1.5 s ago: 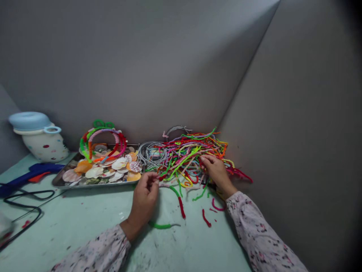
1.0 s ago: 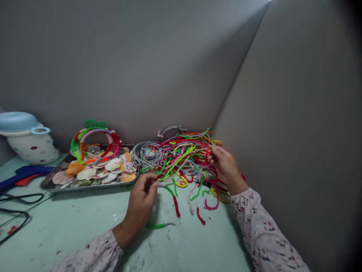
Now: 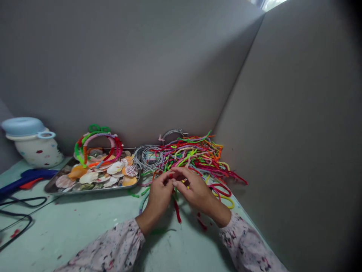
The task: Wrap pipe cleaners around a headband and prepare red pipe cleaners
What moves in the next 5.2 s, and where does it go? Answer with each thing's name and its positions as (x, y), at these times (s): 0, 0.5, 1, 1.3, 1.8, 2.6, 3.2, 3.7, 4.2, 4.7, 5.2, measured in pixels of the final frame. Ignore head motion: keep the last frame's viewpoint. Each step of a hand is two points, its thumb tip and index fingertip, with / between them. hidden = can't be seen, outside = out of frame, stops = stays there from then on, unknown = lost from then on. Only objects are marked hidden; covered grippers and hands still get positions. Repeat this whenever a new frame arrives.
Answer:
red pipe cleaner: (173, 178) (180, 180) (187, 173) (187, 167) (179, 165) (183, 163) (180, 163) (185, 165) (201, 193) (202, 207) (203, 198)
left hand: (177, 180)/(178, 174) (173, 174)/(175, 177) (168, 170)/(170, 173) (164, 164)/(165, 168) (150, 153)/(151, 159) (152, 153)/(153, 155) (149, 152)/(149, 156) (154, 156)/(153, 161) (182, 187)/(184, 194) (194, 217)/(199, 218) (191, 209)/(195, 213)
right hand: (176, 182)/(171, 169) (188, 182)/(181, 179) (204, 169)/(201, 170) (211, 165)/(211, 172) (211, 174)/(212, 181) (213, 168)/(215, 174) (213, 172)/(220, 179) (217, 168)/(222, 175) (217, 170)/(213, 167) (184, 181)/(179, 179) (203, 156)/(202, 156)

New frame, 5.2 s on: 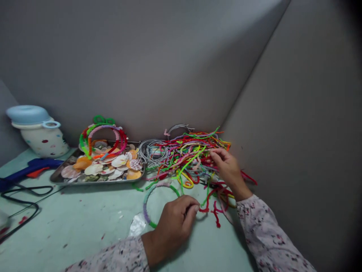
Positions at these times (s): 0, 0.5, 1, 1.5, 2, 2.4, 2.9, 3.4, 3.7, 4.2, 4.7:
red pipe cleaner: (210, 196) (210, 196) (210, 196) (208, 195) (209, 197) (208, 197) (209, 196) (210, 190) (210, 189) (192, 199) (193, 212)
bunch of colorful pipe cleaners: hidden hidden (199, 138) (199, 127) (195, 138) (192, 128) (201, 122) (200, 125) (198, 138) hidden hidden
left hand: (197, 207)/(201, 211) (196, 205)/(199, 209) (195, 205)/(199, 209) (195, 206)/(199, 209) (195, 207)/(198, 210) (194, 206)/(199, 209) (194, 203)/(197, 208) (194, 201)/(195, 203) (193, 198)/(194, 199) (189, 199)/(187, 197) (164, 214)/(164, 210)
right hand: (211, 152)/(209, 153) (227, 146)/(225, 145) (199, 142)/(198, 141) (202, 127)/(201, 128) (193, 141)/(188, 135) (195, 132)/(194, 132) (200, 128)/(202, 130) (204, 131)/(201, 130) (213, 135)/(207, 131) (199, 203)/(191, 200) (209, 210)/(201, 206)

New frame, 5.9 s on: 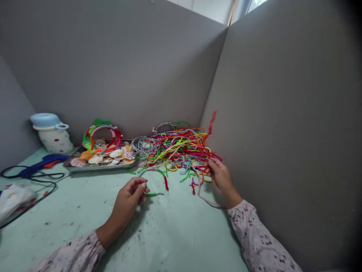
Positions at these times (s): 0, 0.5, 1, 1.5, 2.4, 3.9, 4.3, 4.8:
red pipe cleaner: hidden hidden (198, 172) (201, 168) (186, 169) (181, 179) stops
long red pipe cleaner: hidden hidden (210, 156) (210, 156) (210, 156) (208, 152) (203, 138) (210, 141)
short red pipe cleaner piece: (193, 187) (193, 187) (193, 187) (193, 186) hidden hidden (186, 202) (186, 202)
left hand: (147, 183)/(147, 182) (156, 194)/(156, 195) (179, 241)/(187, 245) (192, 197)/(192, 192) (187, 173)/(186, 177) (187, 187)/(189, 188) (187, 153)/(190, 154) (188, 147)/(191, 151)
right hand: (207, 161)/(206, 161) (205, 162)/(203, 163) (198, 167)/(198, 166) (203, 162)/(202, 163) (189, 171)/(187, 172) (204, 150)/(202, 156) (203, 137)/(202, 144) (210, 133)/(207, 140)

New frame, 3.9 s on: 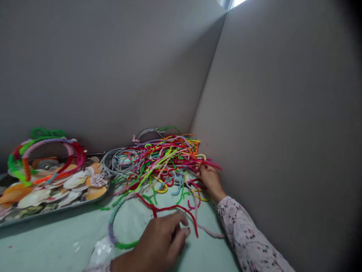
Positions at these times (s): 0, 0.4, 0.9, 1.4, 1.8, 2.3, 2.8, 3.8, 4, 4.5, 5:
long red pipe cleaner: (203, 163) (197, 148) (209, 156) (187, 194) (183, 201) (173, 206) (181, 229) (188, 223) (195, 224) (198, 224) (198, 225)
left hand: (186, 228)/(188, 228) (179, 168)/(182, 168) (182, 164)/(185, 167) (176, 194)/(174, 203) (160, 219)/(163, 220) (160, 253)/(165, 251) (156, 259)/outside outside outside outside outside
right hand: (198, 162)/(195, 168) (197, 148)/(196, 155) (211, 148)/(205, 154) (190, 189)/(189, 190) (196, 194)/(192, 190) (184, 214)/(176, 211) (179, 220)/(172, 221) (189, 218)/(186, 215) (197, 209)/(196, 205) (205, 201)/(203, 200) (213, 196)/(209, 195)

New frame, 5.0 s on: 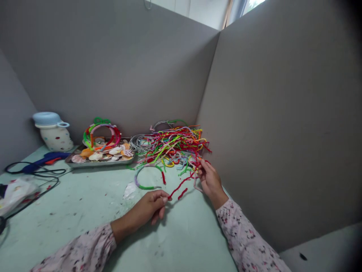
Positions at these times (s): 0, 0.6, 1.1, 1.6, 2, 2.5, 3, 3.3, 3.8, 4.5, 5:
long red pipe cleaner: (191, 177) (194, 177) (191, 177) (192, 178) (192, 177) (193, 183) (190, 180) (188, 172) (179, 171) stops
left hand: (169, 197)/(170, 201) (170, 197)/(170, 200) (165, 190)/(167, 191) (168, 197)/(168, 196) (168, 199)/(166, 205) (164, 208)/(161, 213) (158, 198)/(153, 204) (160, 190)/(157, 200) (165, 191)/(165, 201) (167, 193)/(166, 202) (165, 190)/(169, 199)
right hand: (202, 160)/(201, 162) (212, 159)/(210, 160) (209, 160)/(208, 162) (214, 158)/(212, 160) (216, 158)/(214, 158) (218, 158)/(217, 163) (219, 160)/(218, 165) (216, 157)/(211, 160) (168, 183)/(169, 190) (168, 186)/(170, 193) (168, 187)/(167, 191)

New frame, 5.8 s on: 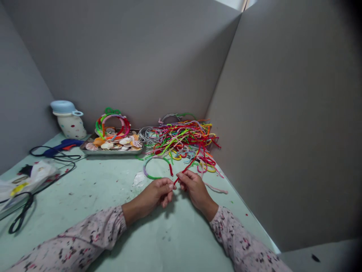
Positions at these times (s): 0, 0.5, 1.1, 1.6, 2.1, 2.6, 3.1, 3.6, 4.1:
long red pipe cleaner: (189, 165) (190, 164) (194, 167) (190, 167) (190, 169) (194, 165) (191, 168) (199, 163) (191, 166)
right hand: (180, 173)/(180, 179) (180, 172)/(181, 179) (181, 171)/(180, 178) (183, 173)/(181, 178) (187, 170)/(184, 173) (182, 170)/(182, 174) (185, 171)/(185, 175) (187, 170)/(186, 174) (186, 168)/(186, 174)

